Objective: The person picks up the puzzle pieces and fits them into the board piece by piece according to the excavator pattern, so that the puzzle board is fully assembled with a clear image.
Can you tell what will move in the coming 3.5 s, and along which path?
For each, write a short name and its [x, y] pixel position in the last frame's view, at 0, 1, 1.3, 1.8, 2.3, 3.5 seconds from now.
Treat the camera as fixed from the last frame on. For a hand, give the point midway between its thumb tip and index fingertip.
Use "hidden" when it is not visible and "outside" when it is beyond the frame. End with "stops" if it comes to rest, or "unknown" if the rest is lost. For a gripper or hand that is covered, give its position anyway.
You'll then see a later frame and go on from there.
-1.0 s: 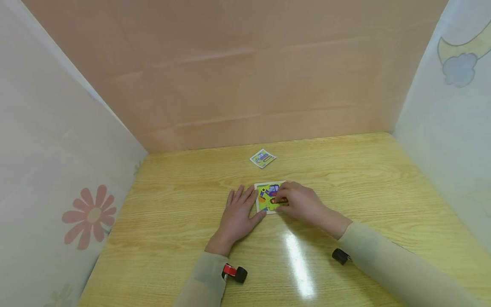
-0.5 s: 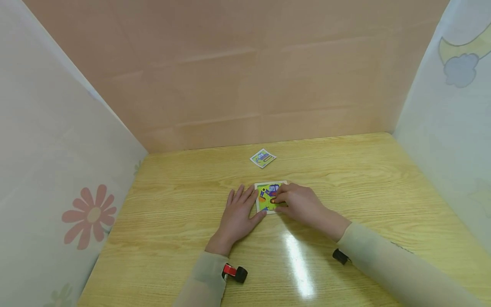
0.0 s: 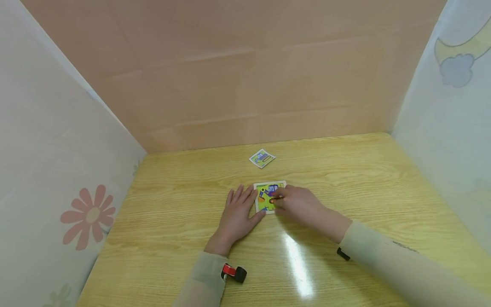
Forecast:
right hand: [280, 209] [287, 207] [289, 212] [288, 212] [284, 212] unknown

